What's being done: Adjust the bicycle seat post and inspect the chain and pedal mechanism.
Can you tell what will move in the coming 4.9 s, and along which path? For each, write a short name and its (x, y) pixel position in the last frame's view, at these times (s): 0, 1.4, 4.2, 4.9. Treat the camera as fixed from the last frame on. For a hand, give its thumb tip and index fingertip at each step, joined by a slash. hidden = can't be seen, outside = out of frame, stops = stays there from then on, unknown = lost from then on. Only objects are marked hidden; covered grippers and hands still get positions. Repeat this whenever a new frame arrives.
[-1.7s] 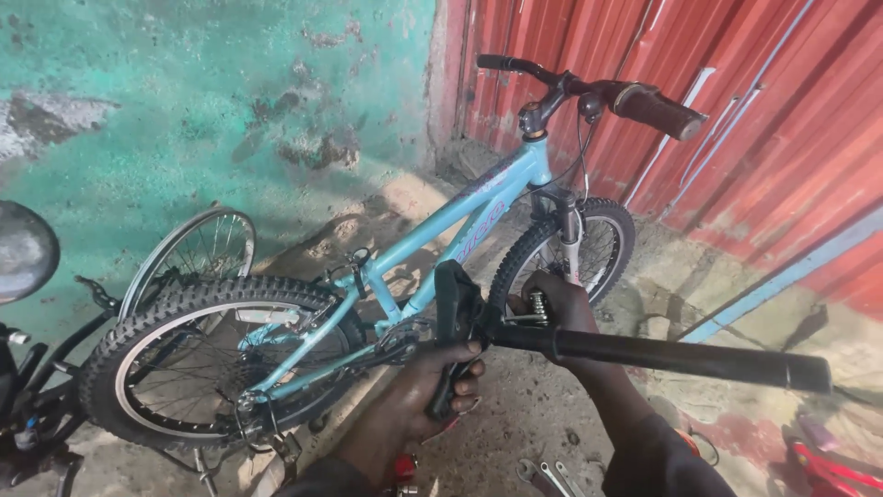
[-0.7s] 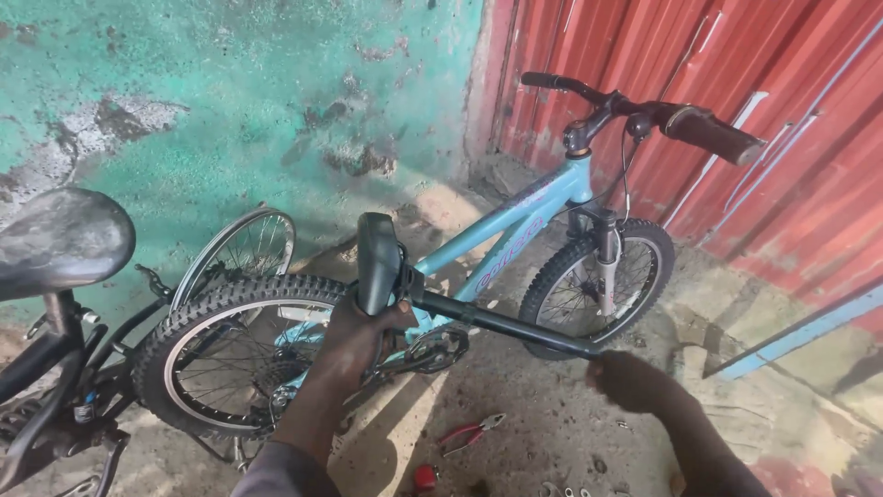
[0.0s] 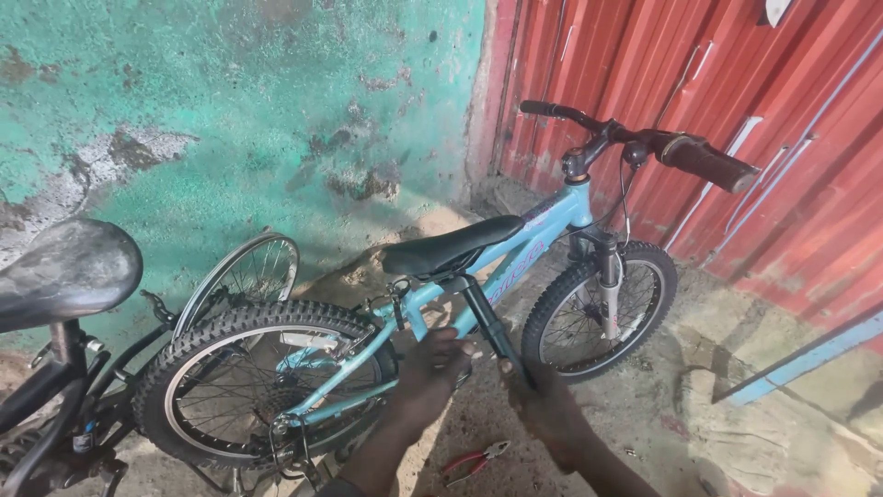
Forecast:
black saddle with seat post: (455, 265) (316, 183) (376, 226) (365, 214)
left hand: (472, 349)/(461, 334) (364, 218)/(358, 209) (405, 257)/(406, 270) (398, 250)/(399, 263)
right hand: (503, 374)/(498, 392) (495, 416)/(498, 405) (465, 404)/(473, 412) (386, 314)/(410, 278)

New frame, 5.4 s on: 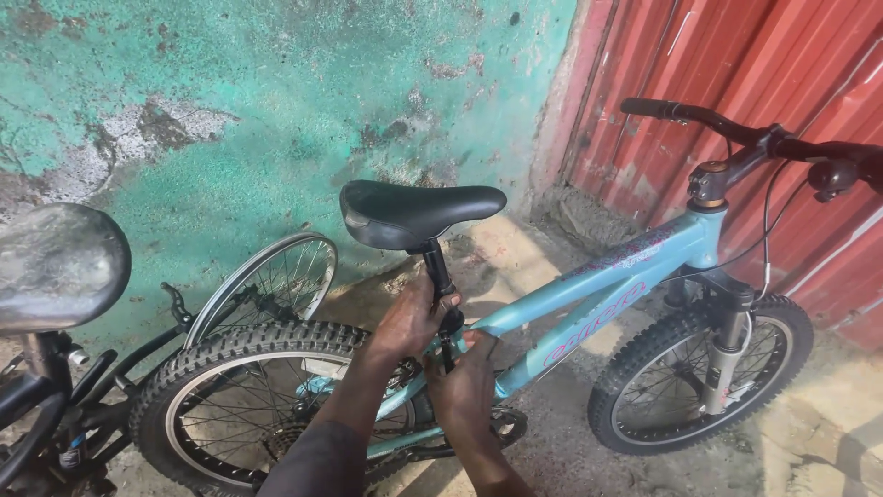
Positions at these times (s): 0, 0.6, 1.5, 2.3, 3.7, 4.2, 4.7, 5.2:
left hand: (459, 295)/(446, 273) (459, 294)/(443, 270) (461, 292)/(443, 273) (459, 294)/(445, 280) (460, 301)/(443, 290) (480, 349)/(467, 301) (484, 342)/(461, 315) (490, 324)/(468, 311)
right hand: (421, 353)/(470, 337) (441, 355)/(451, 341) (403, 380)/(413, 381) (419, 361)/(435, 345) (470, 348)/(476, 344) (492, 334)/(477, 340) (526, 323)/(524, 327) (541, 313)/(540, 317)

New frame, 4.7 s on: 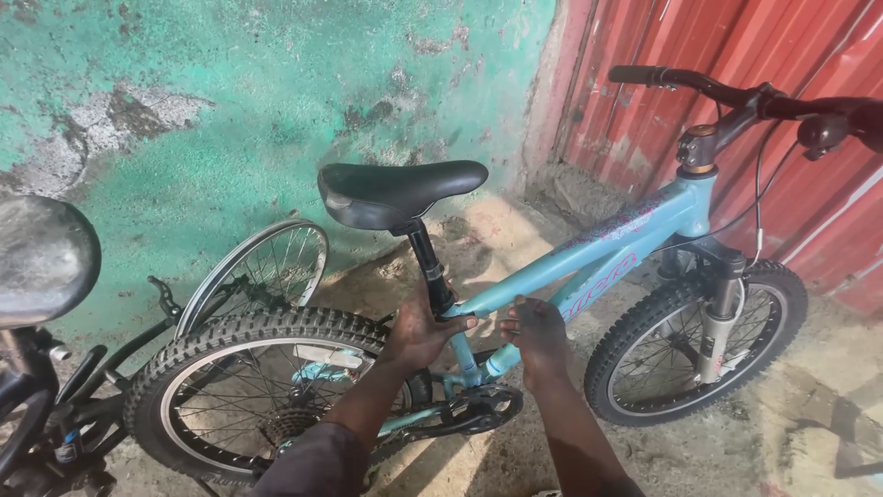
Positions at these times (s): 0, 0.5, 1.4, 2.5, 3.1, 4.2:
black saddle with seat post: (403, 208) (406, 209) (409, 209) (413, 229) (420, 241) (418, 244)
left hand: (479, 322)/(454, 296) (484, 303)/(462, 291) (441, 282)/(459, 289) (447, 243)/(442, 270) (450, 255)/(445, 291) (447, 284)/(451, 284)
right hand: (520, 301)/(519, 305) (535, 291)/(535, 294) (459, 315)/(467, 294) (426, 338)/(436, 333) (439, 341)/(446, 336) (471, 325)/(491, 293)

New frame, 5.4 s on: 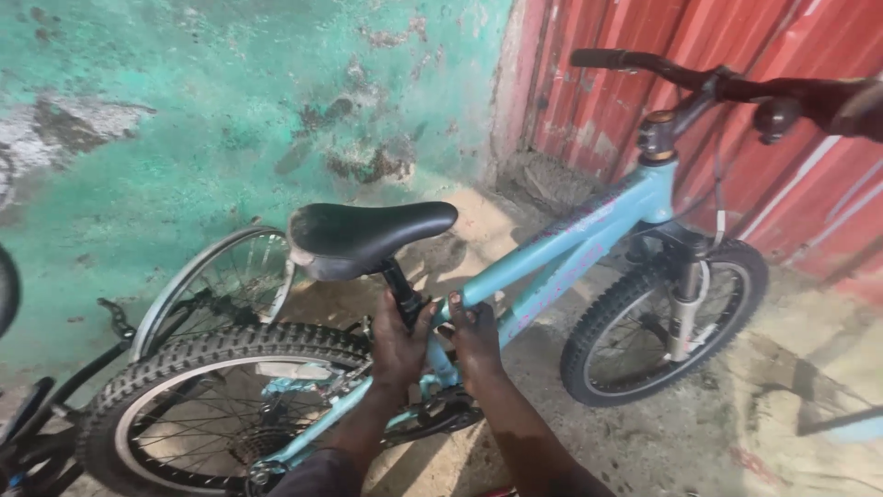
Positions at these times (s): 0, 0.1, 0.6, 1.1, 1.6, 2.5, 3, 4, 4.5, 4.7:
left hand: (430, 307)/(410, 297) (438, 311)/(411, 295) (432, 285)/(411, 284) (409, 282)/(391, 279) (461, 351)/(399, 319) (417, 476)/(401, 388) outside/(429, 443) outside outside outside
right hand: (453, 288)/(464, 299) (464, 302)/(475, 307) (494, 309)/(506, 275) (618, 406)/(625, 343) outside/(653, 469) outside/(577, 468) outside/(679, 460) outside outside outside

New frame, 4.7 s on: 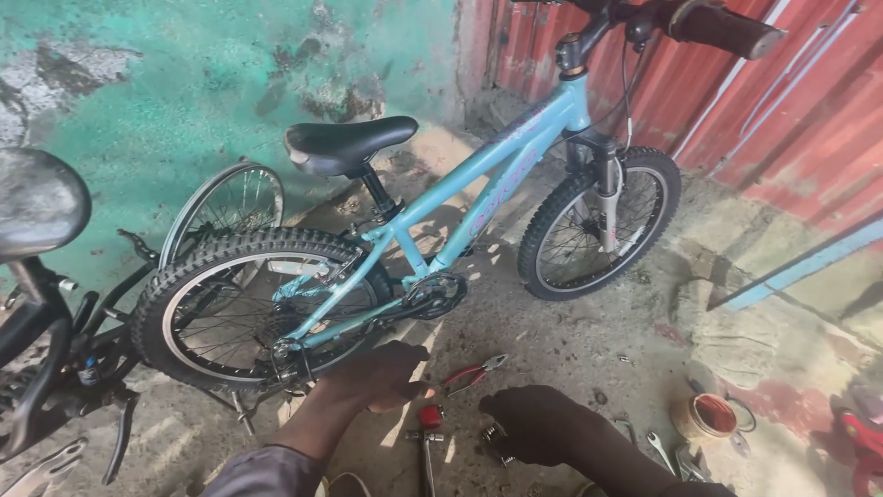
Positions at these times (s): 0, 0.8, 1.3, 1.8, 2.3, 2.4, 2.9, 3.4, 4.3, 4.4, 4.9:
dark metal hex key: hidden hidden hidden hidden hidden hidden hidden hidden hidden (329, 324) (164, 419)
left hand: (431, 386)/(421, 369) (427, 393)/(418, 374) (432, 399)/(417, 381) (429, 394)/(422, 374) (435, 396)/(429, 371) (432, 396)/(421, 380) (435, 395)/(425, 379) (434, 395)/(423, 378) (364, 346)/(383, 322) (325, 343)/(347, 313) outside
right hand: (494, 443)/(488, 419) (513, 457)/(505, 425) (510, 464)/(506, 432) (508, 443)/(503, 411) (507, 464)/(505, 437) (504, 463)/(506, 435) (503, 466)/(503, 436) (501, 469)/(493, 437) (351, 343)/(351, 342) (355, 333)/(349, 332) outside

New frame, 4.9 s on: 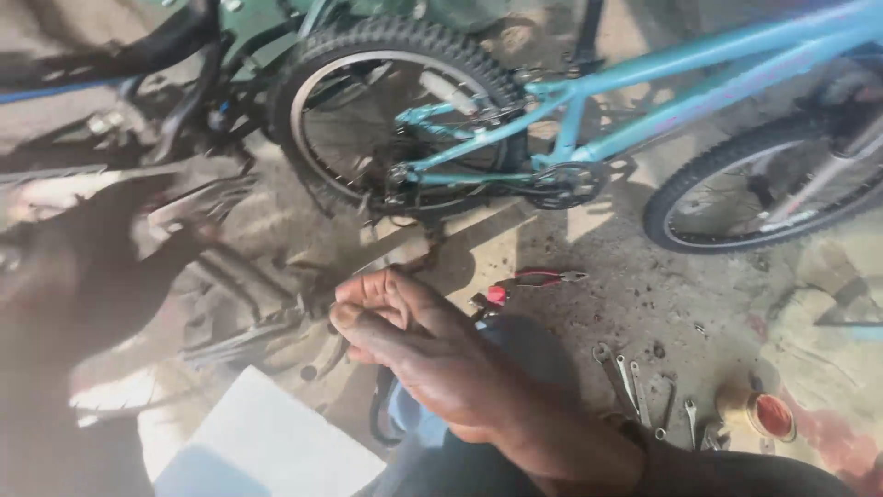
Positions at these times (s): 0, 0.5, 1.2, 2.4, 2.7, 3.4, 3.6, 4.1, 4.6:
silver L-shaped hex key: hidden (251, 360) (234, 323) (875, 314) (784, 324) hidden hidden hidden hidden
dark metal hex key: (408, 208) (258, 222) (133, 233) hidden hidden hidden hidden hidden hidden
left hand: (207, 217)/(165, 173) (257, 228)/(272, 254) (119, 274)/(136, 250) (836, 320)/(815, 287) (790, 352)/(765, 325) (612, 360)/(622, 318) (639, 318)/(630, 311) (679, 244)/(664, 214) (590, 210)/(580, 200)
right hand: (344, 314)/(334, 307) (255, 331)/(254, 318) (222, 344)/(283, 272) outside/(868, 304) (806, 323)/(791, 319) (731, 383)/(739, 353) (742, 343)/(747, 341) (770, 318)/(764, 295) (661, 320)/(654, 307)

